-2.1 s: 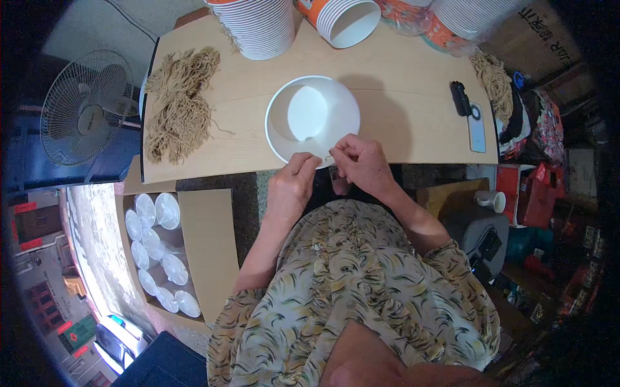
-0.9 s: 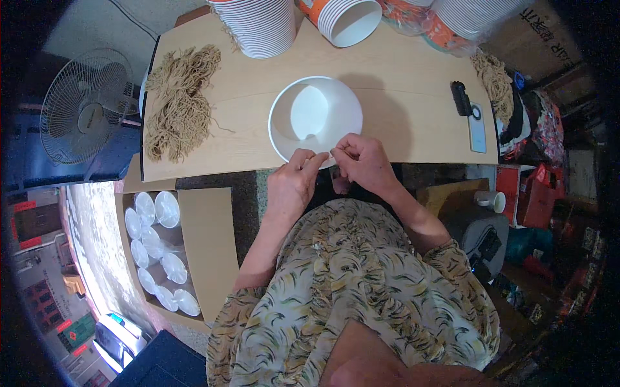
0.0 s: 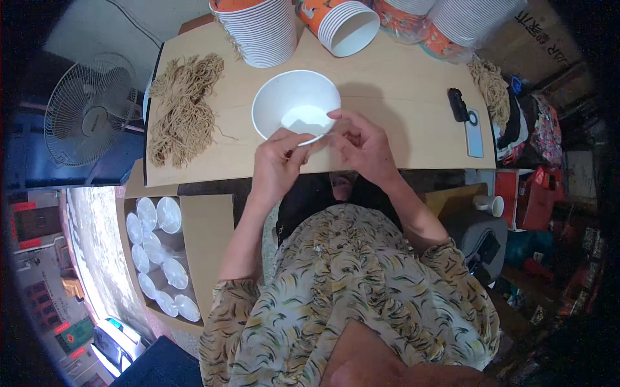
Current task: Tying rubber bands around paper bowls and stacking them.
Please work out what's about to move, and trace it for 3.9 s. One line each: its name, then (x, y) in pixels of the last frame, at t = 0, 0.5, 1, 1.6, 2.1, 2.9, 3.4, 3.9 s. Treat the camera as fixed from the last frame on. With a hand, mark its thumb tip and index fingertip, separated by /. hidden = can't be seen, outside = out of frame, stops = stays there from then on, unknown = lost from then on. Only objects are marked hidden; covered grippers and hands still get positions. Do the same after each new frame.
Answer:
orange and white paper bucket: (296, 107) (294, 94) (294, 99) (297, 98) (297, 97) (298, 97) (300, 99) (289, 96)
piece of tan twine: hidden hidden (308, 115) (320, 123) (319, 124) (329, 128) stops
left hand: (307, 148)/(313, 137) (301, 127)/(307, 115) (310, 132)/(315, 121) (312, 132)/(315, 125) (313, 131)/(317, 125) (312, 136)/(316, 121) (313, 137)/(319, 126) (305, 134)/(304, 127)
right hand: (334, 137)/(332, 126) (309, 132)/(320, 121) (320, 126)/(323, 122) (324, 132)/(331, 129) (321, 129)/(330, 125) (333, 139)/(336, 132) (325, 144)/(333, 134) (335, 146)/(336, 144)

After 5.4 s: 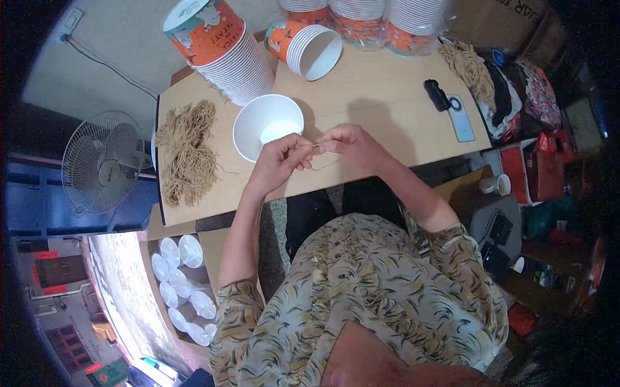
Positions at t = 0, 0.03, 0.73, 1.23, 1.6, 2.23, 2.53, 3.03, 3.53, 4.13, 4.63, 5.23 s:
left hand: (308, 147)/(312, 149) (309, 147)/(313, 148) (313, 142)/(317, 154) (312, 147)/(315, 149) (308, 151)/(309, 147) (304, 154)/(303, 147) (304, 155)/(303, 144) (300, 154)/(298, 149) (290, 145)/(295, 146) (298, 148)/(301, 147) (305, 150)/(307, 147) (306, 151)/(309, 148)
right hand: (323, 146)/(320, 152) (324, 145)/(321, 150) (334, 149)/(334, 144) (328, 134)/(329, 137) (321, 133)/(321, 136) (312, 141)/(316, 146) (312, 140)/(317, 148) (310, 146)/(318, 155) (319, 141)/(318, 138) (312, 157)/(317, 146) (315, 150)/(317, 150) (316, 146)/(315, 149)

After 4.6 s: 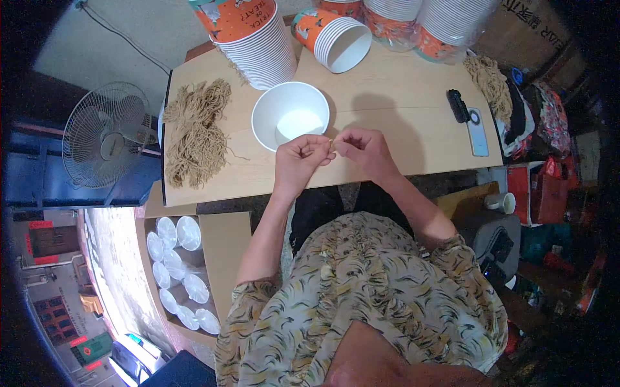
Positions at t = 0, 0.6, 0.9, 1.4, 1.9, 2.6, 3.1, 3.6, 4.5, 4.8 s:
piece of tan twine: (332, 143) (334, 144) (335, 143) (333, 146) (330, 151) (332, 151) (329, 147) (331, 140) (349, 148) (354, 148)
left hand: (326, 144)/(328, 142) (327, 146)/(330, 142) (330, 148)/(330, 143) (326, 149)/(328, 144) (326, 154)/(325, 152) (324, 152)/(323, 150) (323, 151)/(325, 142) (322, 151)/(324, 138) (336, 160)/(336, 152) (324, 156)/(324, 149)
right hand: (337, 146)/(337, 146) (337, 142)/(336, 145) (337, 141)/(336, 145) (337, 134)/(334, 138) (332, 152)/(330, 149) (337, 140)/(333, 147) (333, 142)/(330, 145) (337, 136)/(336, 141) (362, 153)/(369, 155) (395, 152)/(400, 155)

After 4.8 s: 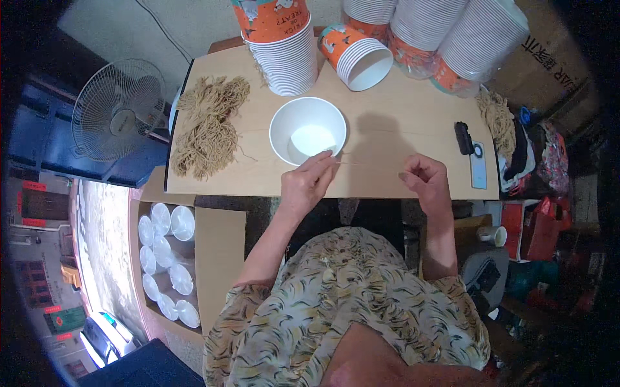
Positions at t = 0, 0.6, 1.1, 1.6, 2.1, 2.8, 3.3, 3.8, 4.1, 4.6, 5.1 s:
piece of tan twine: (363, 164) (357, 161) (349, 207) (310, 228) (333, 206) (351, 167) (346, 165) (369, 128) (358, 109) (355, 110) (345, 123)
left hand: (333, 168)/(334, 161) (352, 181)/(353, 167) (330, 220)/(333, 218) (311, 235)/(312, 228) (325, 207)/(326, 206) (392, 190)/(394, 185) (380, 189)/(379, 187) (284, 155)/(286, 148) (295, 160)/(299, 153) (317, 168)/(322, 147) (295, 165)/(300, 157)
right hand: (401, 174)/(405, 177) (398, 156)/(389, 141) (385, 177)/(377, 165) (314, 232)/(313, 225) (342, 213)/(343, 209) (400, 190)/(395, 186) (398, 192)/(398, 191) (398, 148)/(398, 146) (386, 116)/(392, 110) (374, 119)/(379, 111) (358, 129)/(359, 124)

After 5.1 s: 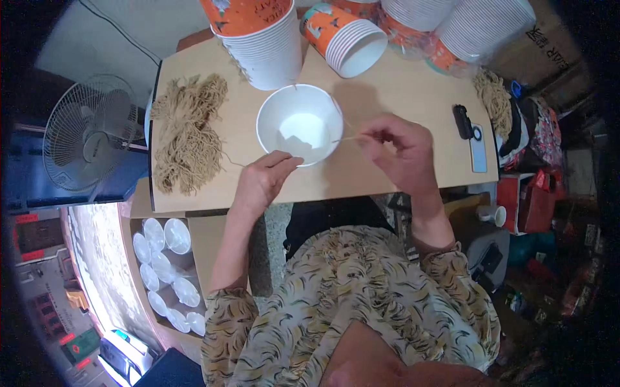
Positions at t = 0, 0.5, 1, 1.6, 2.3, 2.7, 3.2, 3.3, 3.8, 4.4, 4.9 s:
orange and white paper bucket: (299, 125) (316, 153) (318, 161) (317, 159) (316, 154) (312, 151) (306, 145) (305, 146) (304, 144) (302, 142) (308, 138)
piece of tan twine: (350, 131) (348, 136) (326, 152) (330, 149) (328, 143) (325, 139) (307, 141) (306, 141) (306, 144) (307, 145) (318, 139)
left hand: (290, 172)/(296, 163) (306, 201)/(310, 191) (306, 208)/(311, 199) (307, 207)/(313, 197) (313, 203)/(320, 190) (313, 197)/(322, 188) (316, 189)/(324, 180) (316, 190)/(324, 179) (319, 188)/(322, 178) (314, 185)/(321, 178) (309, 181)/(318, 175)
right hand: (365, 137)/(366, 131) (336, 179)/(340, 176) (327, 193)/(331, 191) (325, 194)/(332, 194) (334, 190)/(340, 188) (332, 180)/(336, 175) (327, 189)/(323, 186) (327, 188)/(322, 185) (336, 188)/(332, 190) (333, 195)/(330, 198) (341, 181)/(335, 176)

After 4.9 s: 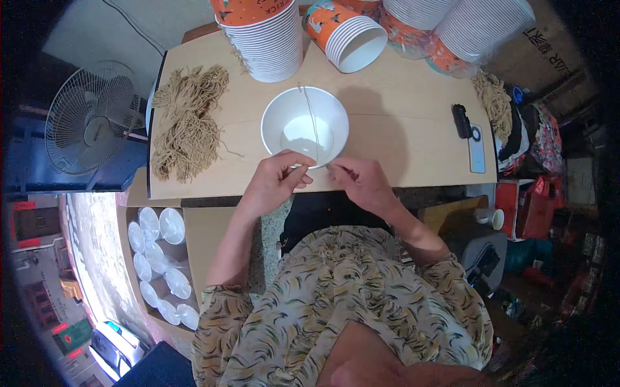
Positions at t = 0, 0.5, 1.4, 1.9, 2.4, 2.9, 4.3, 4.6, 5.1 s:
orange and white paper bucket: (305, 127) (306, 127) (302, 128) (300, 124) (298, 124) (301, 121) (294, 117) stops
piece of tan twine: (315, 129) (315, 128) (309, 127) (305, 126) (304, 125) (312, 127) (307, 105) (307, 113) (312, 140)
left hand: (303, 169)/(313, 164) (305, 169)/(313, 164) (306, 171)/(312, 164) (306, 167)/(312, 160) (307, 166)/(312, 160) (315, 164)/(314, 161) (302, 143)/(309, 145) (300, 145)/(311, 151) (300, 145)/(314, 152)
right hand: (336, 171)/(331, 166) (323, 172)/(314, 175) (318, 174)/(316, 172) (318, 174)/(319, 171) (328, 166)/(317, 168) (328, 175)/(331, 169) (314, 155)/(308, 150) (311, 145)/(309, 143) (313, 135)/(317, 136)

